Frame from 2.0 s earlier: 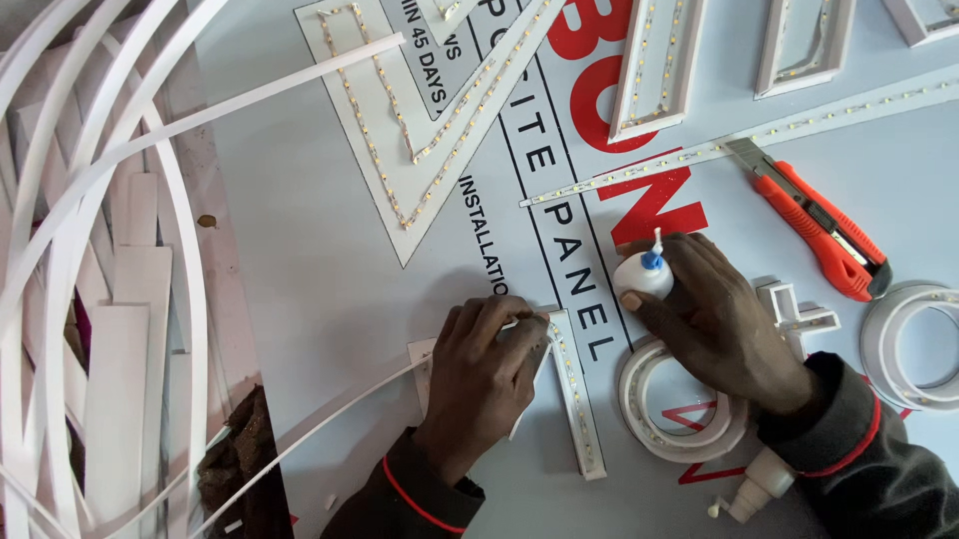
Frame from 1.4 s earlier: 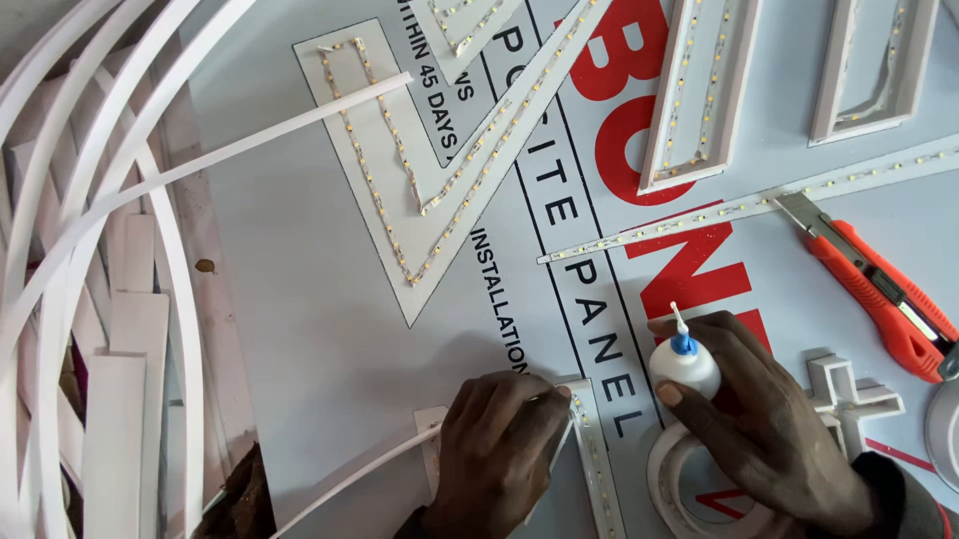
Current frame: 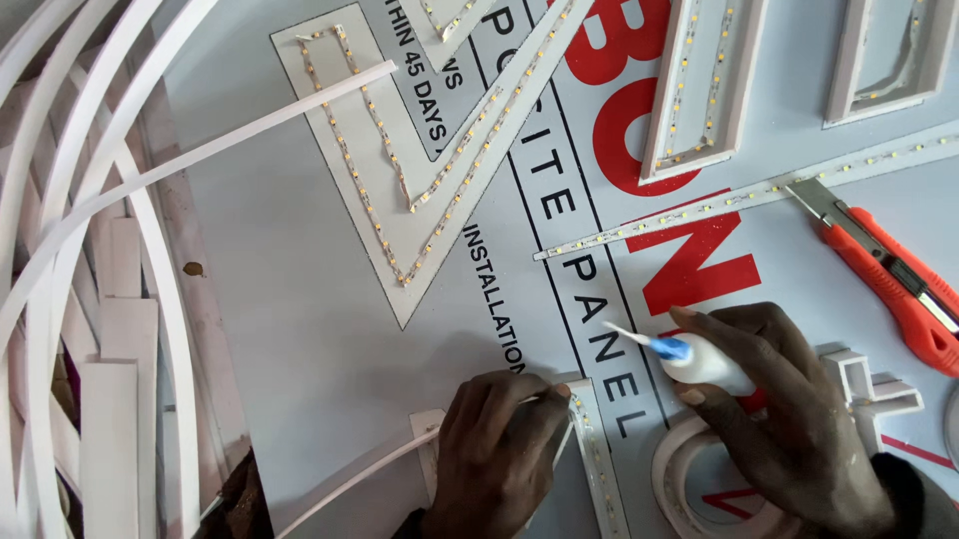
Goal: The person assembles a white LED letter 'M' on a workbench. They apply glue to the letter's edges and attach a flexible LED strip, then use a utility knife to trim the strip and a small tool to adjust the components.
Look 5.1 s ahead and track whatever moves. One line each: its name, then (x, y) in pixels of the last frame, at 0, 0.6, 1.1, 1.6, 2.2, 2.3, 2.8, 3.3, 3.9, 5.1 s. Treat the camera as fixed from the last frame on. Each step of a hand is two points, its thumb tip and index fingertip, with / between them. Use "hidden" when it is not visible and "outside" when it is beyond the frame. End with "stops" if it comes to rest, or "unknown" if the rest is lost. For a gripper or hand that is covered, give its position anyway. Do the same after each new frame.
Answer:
white glue bottle with blue nozzle: (701, 362) outside outside outside (692, 538) (697, 536) (754, 422) (705, 424) (714, 443) (714, 443)
small white spray bottle with thin nozzle: outside outside outside outside outside outside outside outside outside (903, 441)
long flexible white plastic strip: (352, 482) outside outside outside outside outside outside outside outside outside
right hand: (687, 390)/(683, 313) outside/(714, 505) (680, 503)/(656, 475) (675, 511)/(644, 471) (685, 498)/(665, 466) (681, 496)/(671, 464) (700, 390)/(721, 331) (697, 397)/(688, 292) outside (922, 466)/(880, 417)

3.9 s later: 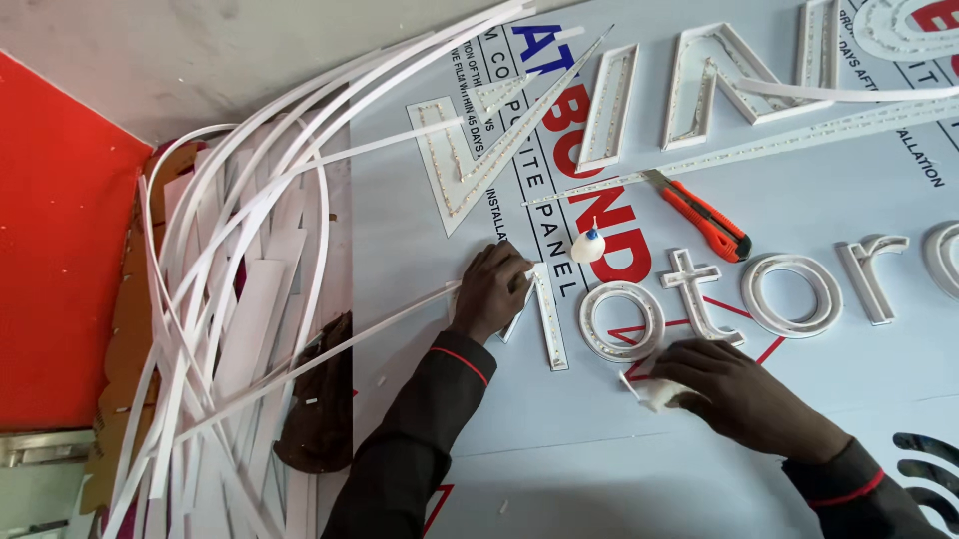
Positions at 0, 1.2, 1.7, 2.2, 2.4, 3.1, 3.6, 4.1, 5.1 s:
orange utility knife: (701, 216) (701, 216) (685, 208) (625, 297) (556, 321) (540, 307) (542, 306) (541, 291) (688, 262)
small white spray bottle with thin nozzle: (664, 392) (664, 246) (635, 257) stops
long flexible white plastic strip: (322, 356) (316, 359) (319, 360) (323, 356) (322, 357) (325, 356) (331, 352) (331, 350) (324, 377)
left hand: (520, 272)/(530, 272) (520, 273)/(527, 272) (522, 274)/(528, 274) (521, 274)/(530, 268) (516, 275)/(529, 270) (514, 276)/(530, 246) (515, 273)/(531, 250) (514, 271)/(528, 248) (497, 299)/(504, 290)
right hand: (669, 402)/(654, 378) (657, 235)/(659, 240) (684, 233)/(694, 198) (602, 333)/(631, 278) (546, 353)/(554, 294) (533, 336)/(535, 289) (536, 332)/(536, 285) (537, 314)/(538, 279) (661, 284)/(700, 247)

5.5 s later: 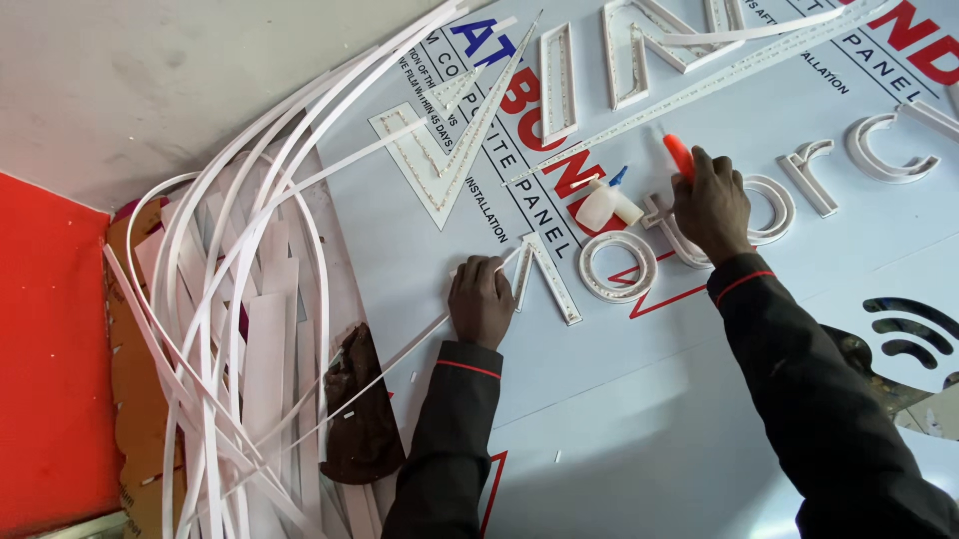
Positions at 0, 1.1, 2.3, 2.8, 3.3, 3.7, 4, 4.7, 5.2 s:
white glue bottle with blue nozzle: (598, 207) (598, 207) (598, 207) (598, 207) (598, 207) (582, 204) (586, 222) (568, 239) (562, 245)
orange utility knife: (682, 159) (686, 179) stops
long flexible white plastic strip: (360, 392) (365, 420) (379, 402) (372, 409) (370, 412) stops
left hand: (496, 272)/(501, 263) (508, 269)/(511, 258) (501, 273)/(503, 241) (504, 276)/(504, 258) (503, 272)/(503, 253) stops
right hand: (678, 179)/(695, 149) (533, 269)/(520, 258) (539, 275)/(518, 248) (533, 273)/(518, 249) (596, 223)/(589, 208) (575, 207)/(593, 189) (576, 223)/(594, 204) (557, 246)/(568, 227) (551, 248)/(559, 233)

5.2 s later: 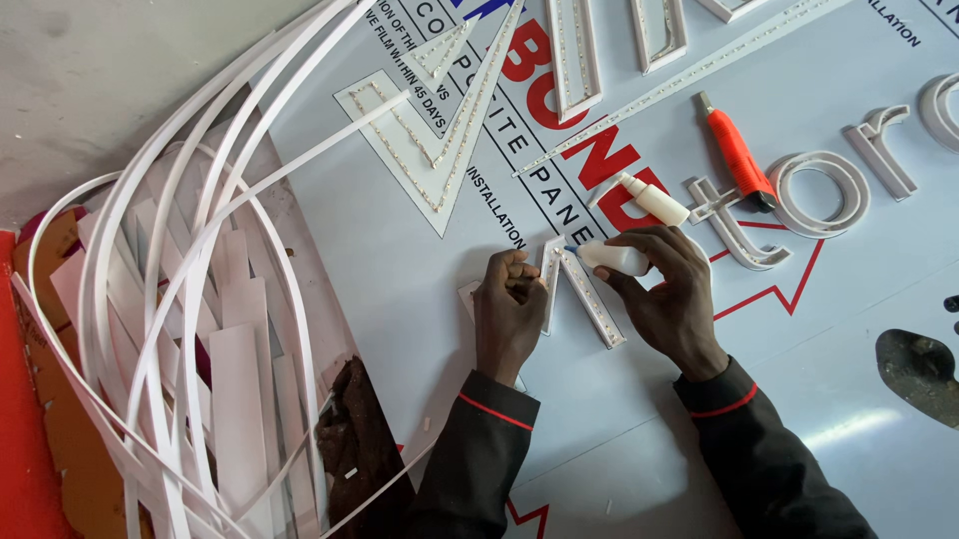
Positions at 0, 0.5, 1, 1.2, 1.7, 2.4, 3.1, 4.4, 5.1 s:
white glue bottle with blue nozzle: (614, 259) (609, 260) (612, 260) (612, 261) (608, 263) (644, 219) (526, 189) stops
small white spray bottle with thin nozzle: (658, 202) (658, 202) (658, 202) (658, 202) (658, 202) (658, 202) hidden hidden (639, 216)
long flexible white plastic strip: (382, 488) (379, 492) (378, 492) (377, 493) (376, 493) (374, 495) (372, 499) stops
right hand: (598, 264)/(609, 244) (596, 268)/(604, 246) (600, 269)/(607, 245) (600, 272)/(607, 247) (591, 272)/(597, 248) (619, 233)/(637, 198) (614, 200)/(631, 146) (576, 259)/(588, 260) (617, 209)/(640, 183)

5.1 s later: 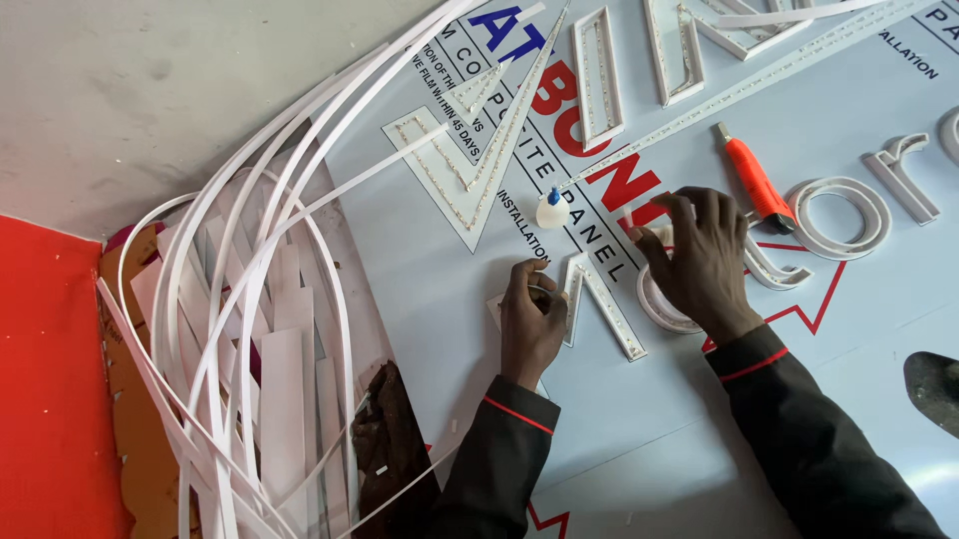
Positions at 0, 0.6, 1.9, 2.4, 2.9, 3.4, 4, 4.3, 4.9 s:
orange utility knife: (757, 180) (757, 180) (757, 180) (757, 180) (757, 180) (762, 160) (625, 335) stops
long flexible white plastic strip: (397, 494) (430, 480) (557, 311) (555, 314) (560, 314) (438, 537) outside stops
left hand: (553, 300)/(545, 265) (552, 331)/(557, 317) (546, 335)/(550, 326) (550, 342)/(548, 340) (553, 334)/(555, 332) (554, 338)/(544, 324) stops
right hand: (637, 229)/(659, 205) (585, 294)/(572, 289) (579, 289)/(563, 281) (561, 300)/(565, 281) (606, 273)/(598, 255) (772, 190)/(763, 148) (677, 359)/(627, 322) (667, 362)/(615, 325) (671, 362)/(618, 325)

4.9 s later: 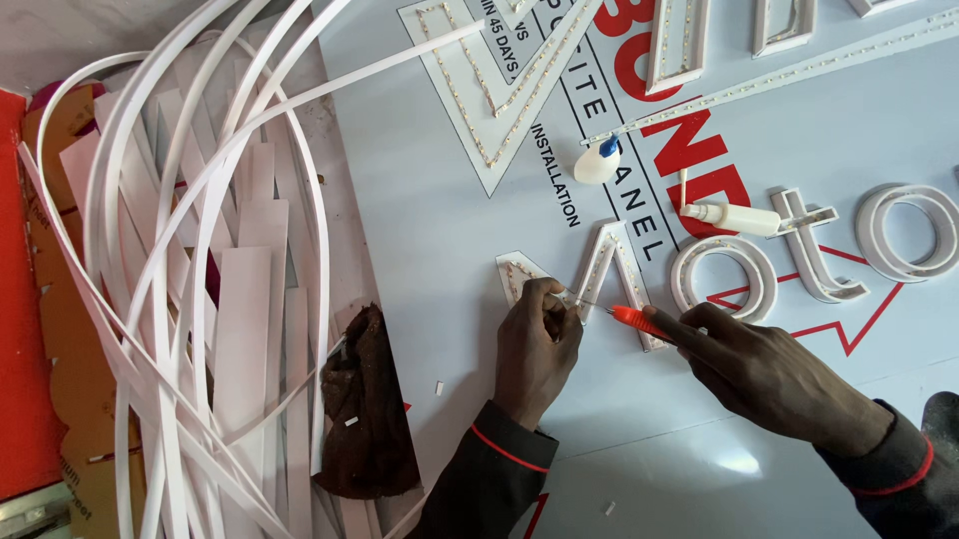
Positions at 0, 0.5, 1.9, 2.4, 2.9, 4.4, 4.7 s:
white glue bottle with blue nozzle: (598, 162) (598, 162) (598, 162) (598, 162) (598, 162) (651, 292) (653, 278)
orange utility knife: (644, 322) (632, 320) (721, 145) stops
long flexible white plastic strip: (405, 518) (400, 524) (384, 466) (385, 450) (380, 450) (389, 464) (392, 464)
left hand: (572, 312)/(562, 295) (568, 312)/(562, 294) (564, 296)/(563, 284) (568, 295)/(567, 288) (542, 295)/(559, 289) (577, 289)/(578, 290) (576, 289)/(578, 289)
right hand: (698, 359)/(650, 309) (685, 362)/(630, 310) (596, 270)/(579, 266) (588, 273)/(579, 274) (616, 194)/(647, 146) (642, 305)/(651, 277) (647, 290)/(656, 262)

